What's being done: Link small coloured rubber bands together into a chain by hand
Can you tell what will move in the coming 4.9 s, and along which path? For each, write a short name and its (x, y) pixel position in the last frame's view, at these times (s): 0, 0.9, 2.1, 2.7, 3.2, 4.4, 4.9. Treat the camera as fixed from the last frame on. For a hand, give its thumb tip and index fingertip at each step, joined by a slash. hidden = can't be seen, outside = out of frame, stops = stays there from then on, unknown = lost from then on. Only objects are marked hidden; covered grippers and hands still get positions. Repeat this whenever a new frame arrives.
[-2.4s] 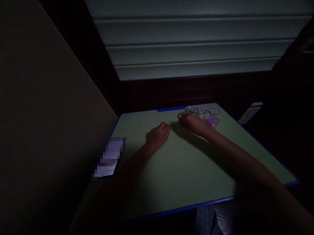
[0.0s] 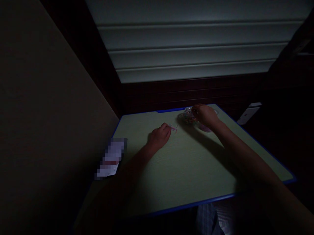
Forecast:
right hand: (194, 111)/(193, 112) (183, 125)/(182, 127) (205, 116)/(204, 117) (210, 119)/(209, 119) (196, 126)/(195, 125) (208, 120)/(206, 121) (217, 118)/(216, 120)

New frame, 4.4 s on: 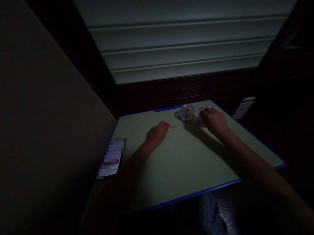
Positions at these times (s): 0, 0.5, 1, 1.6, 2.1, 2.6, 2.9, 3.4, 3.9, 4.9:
left hand: (168, 128)/(170, 127) (165, 131)/(165, 132) (164, 131)/(164, 132) (177, 129)/(177, 131) (178, 131)/(178, 133) (163, 126)/(164, 127) (163, 127)/(164, 128) (167, 130)/(168, 130) (168, 130)/(170, 129) (163, 125)/(164, 124)
right hand: (203, 116)/(202, 117) (212, 113)/(211, 115) (202, 116)/(202, 117) (184, 131)/(180, 128) (185, 130)/(184, 130) (212, 113)/(212, 115) (211, 112)/(210, 113) (201, 117)/(199, 116) (193, 122)/(190, 120) (210, 115)/(209, 116)

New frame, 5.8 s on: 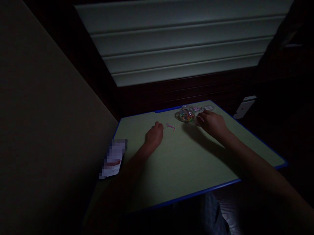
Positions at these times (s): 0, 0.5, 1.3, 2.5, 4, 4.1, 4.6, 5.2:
left hand: (162, 128)/(162, 129) (172, 134)/(175, 132) (172, 133)/(174, 132) (161, 128)/(162, 130) (172, 134)/(175, 133) (171, 134)/(175, 132) (170, 133)/(174, 131) (166, 129)/(167, 128)
right hand: (198, 118)/(198, 118) (182, 137)/(181, 134) (196, 123)/(194, 122) (203, 116)/(203, 115) (191, 127)/(188, 127) (198, 121)/(196, 121) (211, 114)/(209, 114) (200, 118)/(199, 118)

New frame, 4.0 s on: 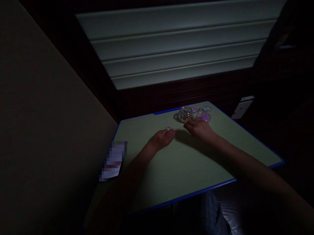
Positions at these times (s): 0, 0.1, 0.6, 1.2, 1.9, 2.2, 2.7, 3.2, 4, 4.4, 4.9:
left hand: (171, 135)/(174, 134) (170, 135)/(174, 133) (169, 134)/(173, 132) (165, 130)/(166, 129) (164, 131)/(165, 132) (165, 132)/(168, 130) (171, 136)/(174, 134) (172, 137)/(174, 135) (165, 131)/(167, 128) (164, 129)/(164, 129) (164, 129)/(165, 130)
right hand: (189, 128)/(186, 127) (196, 122)/(194, 121) (209, 114)/(207, 115) (198, 119)/(197, 118) (197, 120)/(198, 121) (192, 124)/(190, 122) (180, 136)/(179, 134) (186, 131)/(185, 132) (205, 116)/(205, 117) (196, 121)/(197, 124) (195, 121)/(197, 123)

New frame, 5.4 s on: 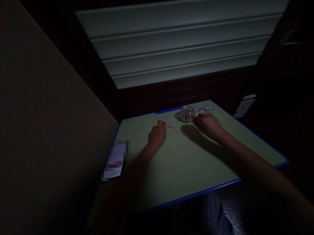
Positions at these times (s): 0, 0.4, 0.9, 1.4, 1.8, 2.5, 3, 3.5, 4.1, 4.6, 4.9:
left hand: (164, 127)/(165, 126) (172, 134)/(176, 132) (173, 134)/(177, 133) (170, 133)/(175, 131) (167, 130)/(170, 127) (166, 129)/(166, 129) (167, 129)/(167, 128) (173, 135)/(177, 133) (174, 136)/(177, 134) (174, 136)/(177, 133) (171, 131)/(172, 129)
right hand: (195, 121)/(197, 123) (186, 131)/(181, 127) (191, 126)/(190, 126) (212, 113)/(211, 114) (210, 111)/(211, 113) (200, 116)/(202, 116) (195, 120)/(195, 119) (185, 133)/(183, 132) (184, 134)/(183, 134) (207, 114)/(205, 114) (211, 112)/(209, 113)

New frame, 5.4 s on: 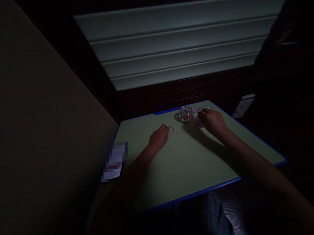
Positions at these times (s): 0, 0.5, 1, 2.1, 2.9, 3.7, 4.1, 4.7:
left hand: (169, 131)/(169, 130) (169, 132)/(170, 131) (166, 132)/(168, 131) (171, 134)/(175, 131) (169, 131)/(170, 129) (169, 131)/(171, 131) (167, 131)/(170, 128) (177, 127)/(178, 128)
right hand: (201, 116)/(200, 116) (198, 117)/(197, 116) (198, 117)/(198, 118) (186, 132)/(185, 133) (206, 112)/(204, 112) (199, 118)/(197, 117) (198, 117)/(196, 116) (186, 128)/(183, 126)

